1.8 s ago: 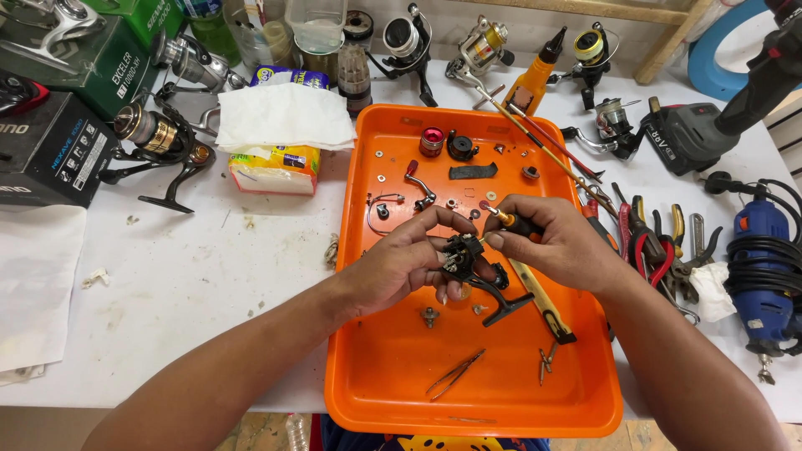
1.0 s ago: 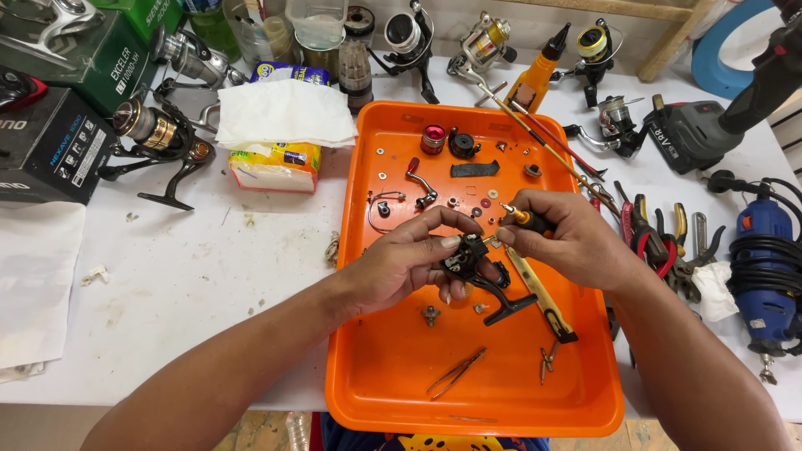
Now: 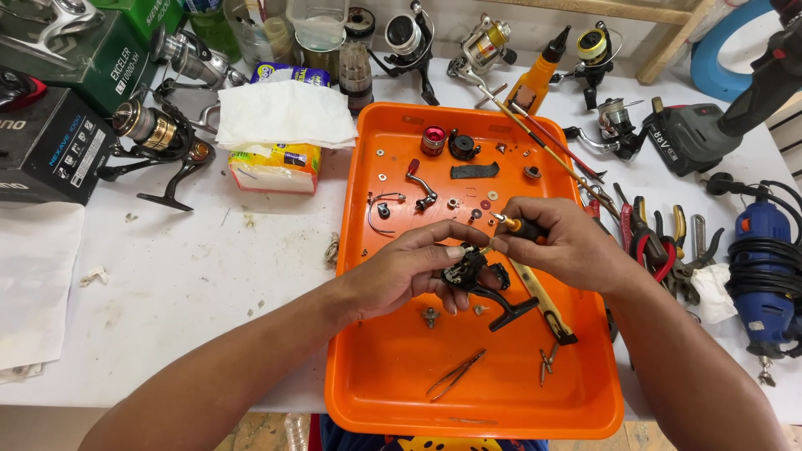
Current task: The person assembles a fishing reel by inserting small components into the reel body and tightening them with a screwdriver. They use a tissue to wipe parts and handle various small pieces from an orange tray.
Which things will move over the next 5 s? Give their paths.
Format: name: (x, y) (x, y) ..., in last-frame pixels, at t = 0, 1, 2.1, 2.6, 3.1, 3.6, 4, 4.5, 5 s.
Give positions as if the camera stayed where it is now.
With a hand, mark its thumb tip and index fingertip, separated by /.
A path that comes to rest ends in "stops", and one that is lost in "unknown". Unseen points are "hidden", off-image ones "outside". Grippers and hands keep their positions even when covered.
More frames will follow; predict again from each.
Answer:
black fishing reel body: (467, 271) (469, 280) (452, 240) (451, 238) (451, 236) (452, 241) (452, 241) (468, 272) (467, 284)
black and orange screwdriver: (523, 228) (506, 232) (537, 197) (536, 201) (538, 199) (537, 200) (537, 201) (542, 203) (499, 238)
left hand: (462, 251)/(488, 241) (470, 258)/(484, 254) (439, 216)/(464, 213) (437, 244)/(463, 211) (439, 261)/(472, 213) (436, 266)/(473, 217) (440, 267)/(476, 221) (448, 295)/(490, 258) (447, 297)/(489, 259)
right hand: (499, 243)/(501, 243) (483, 250)/(477, 241) (520, 192)/(510, 201) (514, 205)/(510, 208) (517, 202)/(513, 206) (513, 206)/(512, 203) (513, 208)/(511, 207) (507, 223)/(505, 206) (479, 264)/(470, 258)

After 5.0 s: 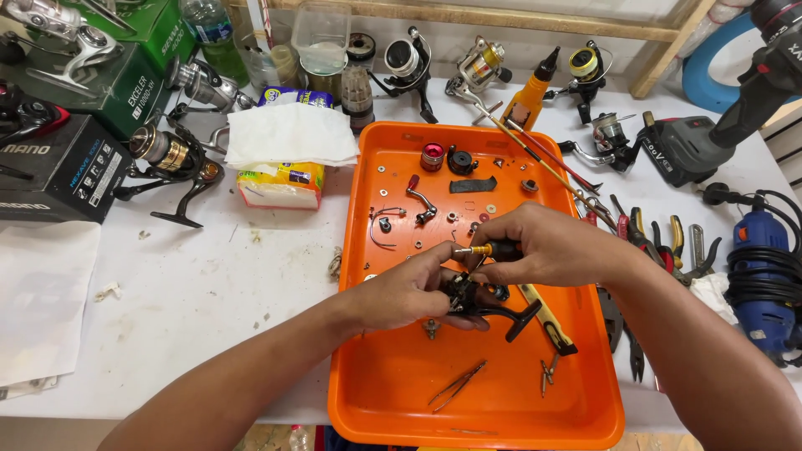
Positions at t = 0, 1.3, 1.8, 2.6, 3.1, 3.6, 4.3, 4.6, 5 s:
black fishing reel body: (466, 294) (461, 272) (456, 262) (453, 261) (455, 262) (458, 282) (457, 279) (457, 282) (458, 292)
black and orange screwdriver: (496, 249) (531, 219) (542, 228) (538, 237) (542, 233) (526, 254) (526, 255) (522, 259) (518, 260)
left hand: (446, 307)/(486, 270) (444, 283)/(477, 251) (437, 276)/(469, 245) (445, 269)/(467, 241) (447, 278)/(473, 243) (472, 298)/(482, 272) (456, 299)/(480, 255) (461, 261)/(479, 256) (466, 268)/(484, 274)
right hand: (477, 275)/(469, 269) (499, 225)/(498, 223) (512, 232)/(510, 229) (508, 248)/(514, 252) (517, 239)/(511, 237) (501, 268)/(496, 258) (504, 263)/(502, 263) stops

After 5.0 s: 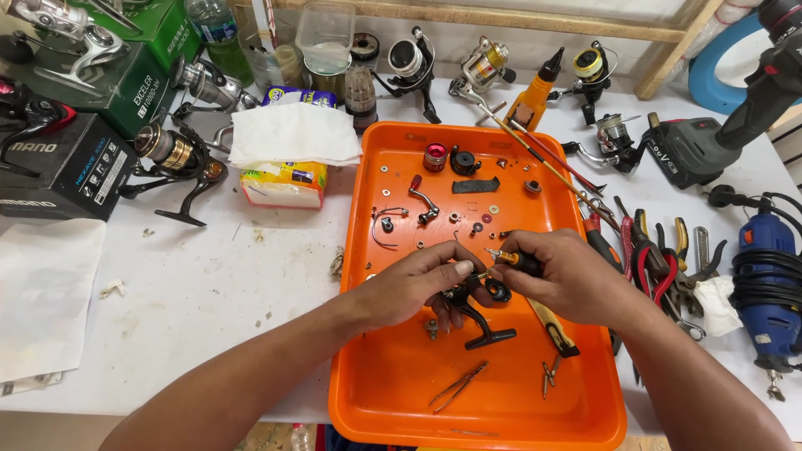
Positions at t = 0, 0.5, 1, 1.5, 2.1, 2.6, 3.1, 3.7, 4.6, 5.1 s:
black fishing reel body: (461, 293) (459, 303) (457, 306) (456, 305) (456, 301) (458, 301) (456, 291) (458, 293) (431, 231) (430, 234)
black and orange screwdriver: (521, 262) (515, 266) (515, 266) (514, 265) (524, 254) (516, 260) (543, 235) (523, 246) (569, 256) (510, 351)
left hand: (470, 269)/(487, 275) (473, 276)/(485, 277) (472, 280)/(483, 281) (471, 280)/(482, 282) (472, 276)/(483, 280) (471, 275)/(482, 277) (469, 266)/(479, 269) (469, 268)/(481, 268) (415, 206)/(433, 202) (418, 209)/(442, 205)
right hand: (504, 269)/(503, 269) (495, 275)/(493, 277) (494, 275)/(492, 278) (496, 276)/(495, 277) (500, 263)/(496, 261) (494, 277)/(489, 258) (517, 250)/(510, 235) (500, 258)/(498, 257) (553, 272)/(550, 258) (505, 360)/(516, 347)

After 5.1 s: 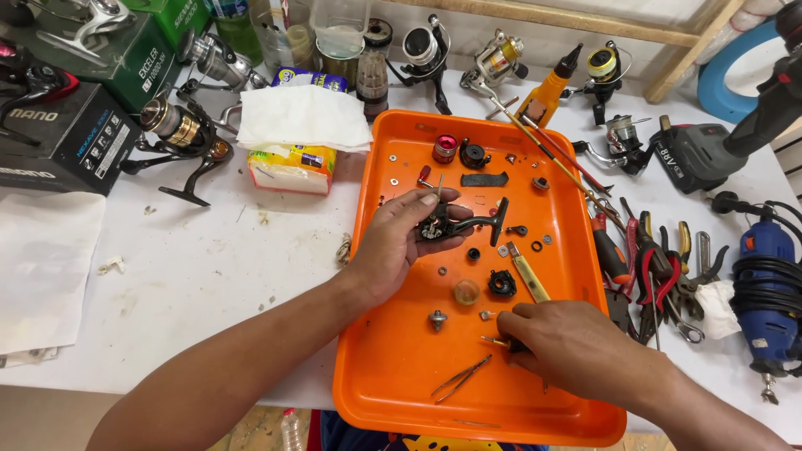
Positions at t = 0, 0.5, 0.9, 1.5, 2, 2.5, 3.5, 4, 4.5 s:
black fishing reel body: (441, 224) (434, 218) (435, 217) (432, 215) (414, 194) (369, 155) (423, 200) (435, 224) (429, 223)
crumpled white tissue: (716, 308) (716, 308) (716, 308) (713, 300) (720, 228) (404, 321) (382, 382) stops
left hand: (431, 198)/(455, 195) (421, 190)/(446, 190) (419, 190)/(442, 189) (420, 188)/(443, 187) (394, 166)/(420, 161) (344, 129)/(371, 118) (405, 176)/(424, 167) (423, 201)/(451, 188) (417, 199)/(444, 185)
right hand: (508, 353)/(520, 342) (574, 265)/(572, 246) (673, 217)/(679, 207) (715, 318)/(726, 317) (725, 225)/(716, 215) (409, 328)/(399, 316) (503, 258)/(503, 251) (479, 294)/(477, 286) (441, 310)/(448, 311)

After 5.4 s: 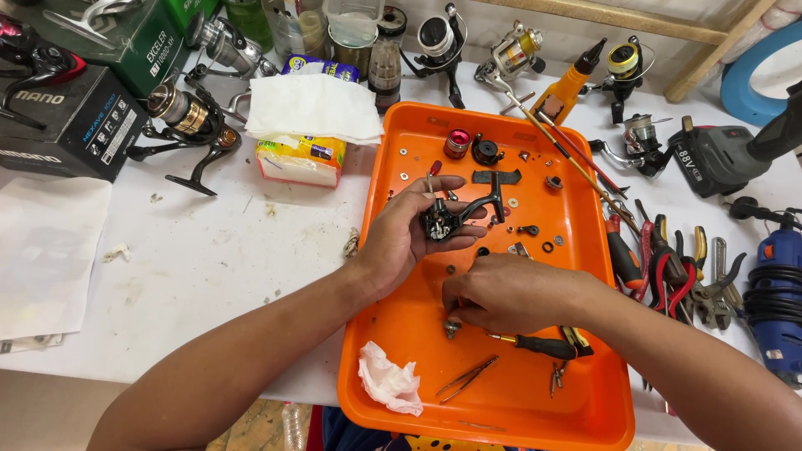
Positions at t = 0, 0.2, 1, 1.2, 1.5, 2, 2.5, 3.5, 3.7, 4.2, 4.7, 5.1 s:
black fishing reel body: (444, 222) (444, 221) (441, 219) (439, 219) (439, 218) (438, 220) (439, 220) (441, 223) (440, 223) (448, 235) (450, 248) (473, 234)
silver drive gear: (451, 326) (451, 323) (451, 210) (445, 214) (446, 216) (447, 216) (443, 217) (444, 224) (442, 228) (450, 238) (447, 251) (469, 237)
left hand: (431, 195)/(460, 181) (432, 196)/(460, 181) (431, 191)/(459, 188) (431, 190)/(459, 186) (430, 190)/(457, 184) (429, 190)/(453, 183) (428, 190)/(452, 182) (432, 195)/(453, 180) (434, 197)/(455, 179) (445, 207)/(466, 185) (450, 219)/(473, 192) (470, 222)/(481, 209)
right hand: (452, 316)/(467, 313) (459, 309)/(472, 309) (465, 210)/(470, 198) (454, 213)/(463, 203) (458, 214)/(465, 205) (461, 219)/(465, 206) (459, 220)/(462, 208) (456, 230)/(463, 219) (458, 234)/(464, 224) (466, 241)/(474, 223) (489, 259)/(495, 237) (517, 246)/(510, 248)

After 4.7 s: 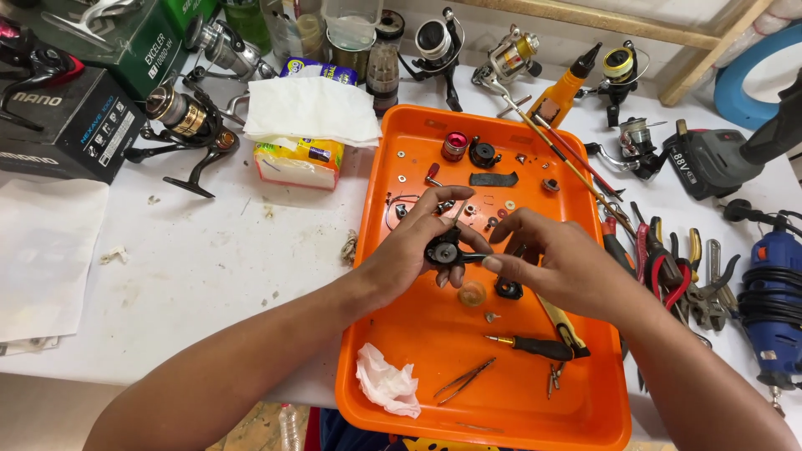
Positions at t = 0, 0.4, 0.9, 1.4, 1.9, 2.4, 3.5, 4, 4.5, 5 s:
black fishing reel body: (449, 251) (471, 236) (476, 235) (476, 236) (484, 238) (486, 242) (488, 248) (495, 254) (497, 253) (506, 260)
silver drive gear: (445, 253) (468, 239) (474, 239) (474, 239) (484, 236) (485, 244) (484, 255) (491, 263) (493, 263) (510, 261)
left hand: (448, 222)/(471, 194) (468, 224)/(479, 211) (479, 233)/(489, 223) (481, 233)/(489, 224) (465, 208)/(491, 219) (473, 234)/(483, 224) (465, 262)/(486, 227) (469, 273)/(489, 237) (468, 273)/(491, 237) (484, 244)/(502, 228)
right hand: (487, 261)/(493, 240) (515, 248)/(508, 250) (523, 244)/(515, 247) (521, 244)/(513, 247) (540, 230)/(529, 248) (536, 234)/(525, 239) (503, 265)/(511, 246) (499, 270)/(521, 255) (499, 271)/(522, 258) (516, 264)/(528, 266)

